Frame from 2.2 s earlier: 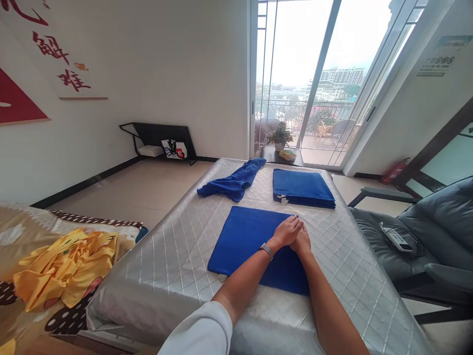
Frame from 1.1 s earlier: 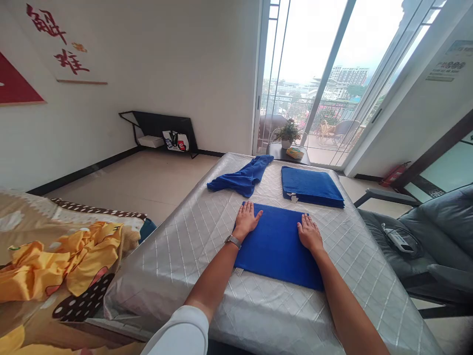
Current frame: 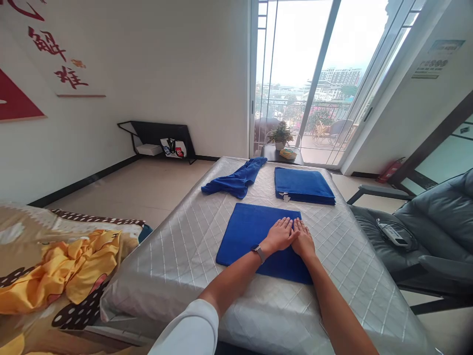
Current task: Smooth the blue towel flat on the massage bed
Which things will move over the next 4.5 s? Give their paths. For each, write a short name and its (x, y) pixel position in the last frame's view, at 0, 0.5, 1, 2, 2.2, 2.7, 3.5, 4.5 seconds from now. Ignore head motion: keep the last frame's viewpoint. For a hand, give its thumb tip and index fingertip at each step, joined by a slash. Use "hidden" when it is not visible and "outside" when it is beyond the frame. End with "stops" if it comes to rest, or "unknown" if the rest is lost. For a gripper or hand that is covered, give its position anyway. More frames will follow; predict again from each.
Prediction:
left hand: (297, 233)/(293, 222) (255, 222)/(248, 211) (248, 221)/(240, 211) (284, 242)/(277, 226) (259, 237)/(252, 223) unknown

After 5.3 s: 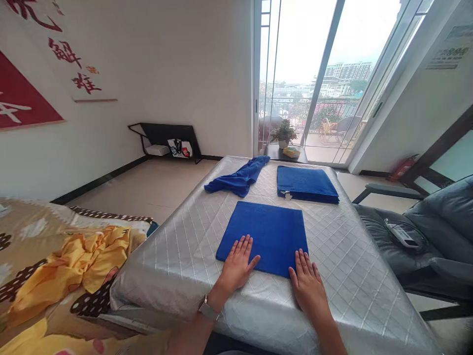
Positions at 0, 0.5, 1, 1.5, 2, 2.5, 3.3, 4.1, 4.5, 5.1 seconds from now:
left hand: (259, 258)/(253, 239) (241, 257)/(231, 238) (240, 257)/(230, 238) (258, 254)/(253, 236) (293, 250)/(290, 233) (244, 238)/(239, 223) (248, 229)/(239, 217) (268, 226)/(263, 214) (247, 218)/(240, 209) (248, 219)/(241, 209)
right hand: (291, 269)/(296, 253) (292, 270)/(297, 253) (294, 255)/(299, 242) stops

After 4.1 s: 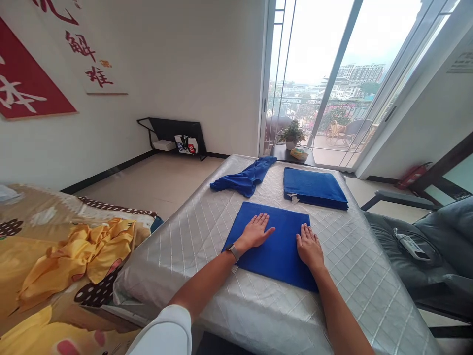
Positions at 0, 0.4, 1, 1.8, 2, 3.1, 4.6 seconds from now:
left hand: (274, 229)/(269, 217) (253, 220)/(246, 210) (253, 220)/(246, 210) unknown
right hand: (299, 235)/(302, 226) (298, 236)/(303, 226) (297, 223)/(302, 215) (298, 227)/(300, 215) (298, 224)/(300, 215) (295, 228)/(301, 219) (297, 228)/(301, 220)

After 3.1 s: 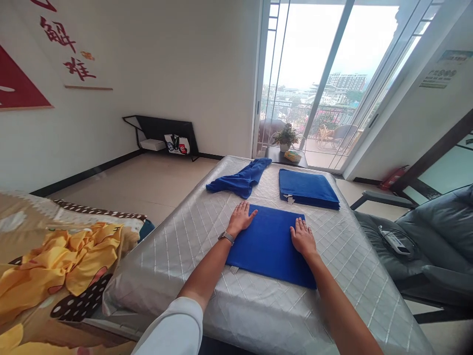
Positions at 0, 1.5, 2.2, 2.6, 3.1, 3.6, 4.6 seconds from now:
left hand: (257, 211)/(250, 202) (255, 218)/(246, 208) (268, 226)/(260, 213) (294, 249)/(289, 233) (237, 249)/(231, 232) (244, 255)/(238, 234) (243, 260)/(234, 240)

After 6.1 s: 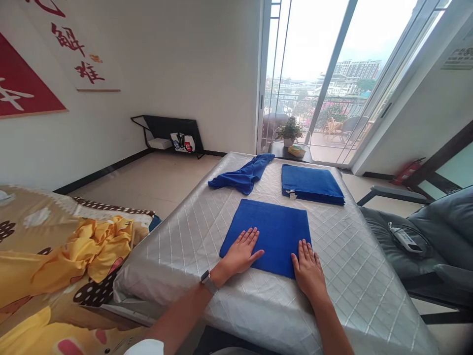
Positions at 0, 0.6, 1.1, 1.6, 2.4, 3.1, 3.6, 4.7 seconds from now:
left hand: (263, 253)/(260, 233) (251, 253)/(244, 232) (272, 241)/(265, 224) (281, 233)/(276, 219) (254, 223)/(247, 211) (299, 231)/(294, 219) unknown
right hand: (294, 256)/(300, 242) (295, 248)/(300, 235) (294, 237)/(299, 226) (295, 237)/(300, 226) (295, 221)/(301, 213) (295, 223)/(300, 214) (296, 221)/(301, 214) (295, 217)/(299, 209)

